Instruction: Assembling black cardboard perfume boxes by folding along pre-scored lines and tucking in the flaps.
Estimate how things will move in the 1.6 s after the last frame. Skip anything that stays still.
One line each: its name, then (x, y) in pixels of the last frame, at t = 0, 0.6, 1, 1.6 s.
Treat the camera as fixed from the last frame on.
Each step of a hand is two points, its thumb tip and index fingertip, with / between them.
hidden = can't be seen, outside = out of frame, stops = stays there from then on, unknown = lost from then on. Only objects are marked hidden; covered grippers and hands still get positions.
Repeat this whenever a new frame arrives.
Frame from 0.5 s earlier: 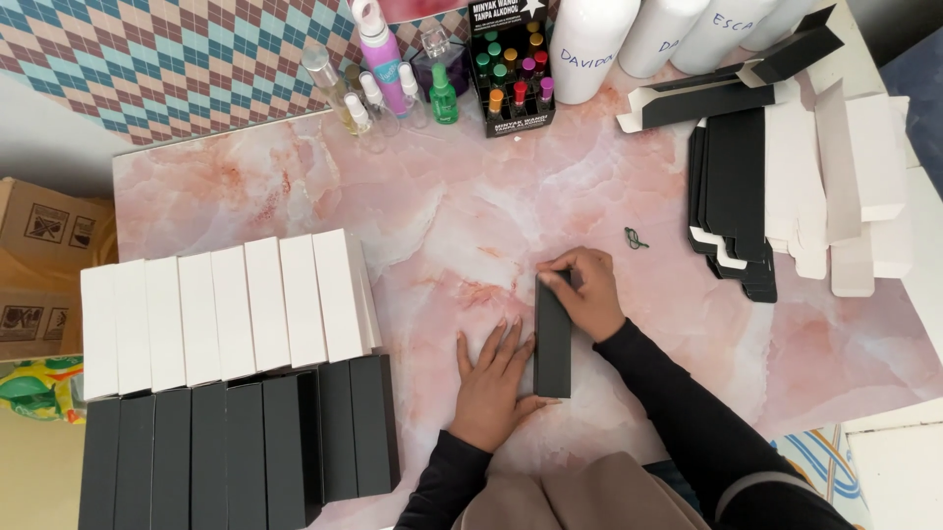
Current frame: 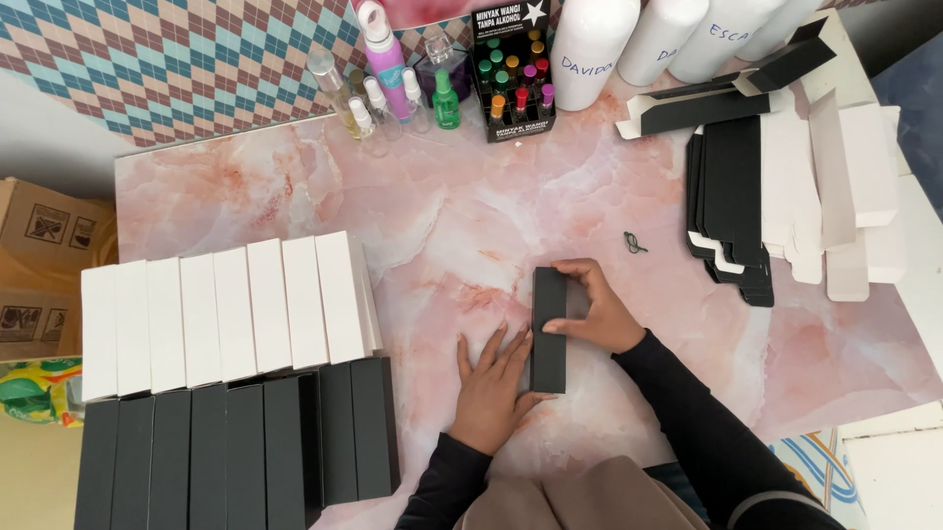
black cardboard perfume box: (548, 330) (549, 331) (550, 331) (534, 346)
left hand: (551, 394)/(530, 334) (550, 392)/(529, 340) (555, 394)/(529, 334) (556, 400)/(552, 367)
right hand: (547, 327)/(558, 267) (548, 329)/(552, 266) (557, 261)/(562, 267) (544, 277)/(543, 286)

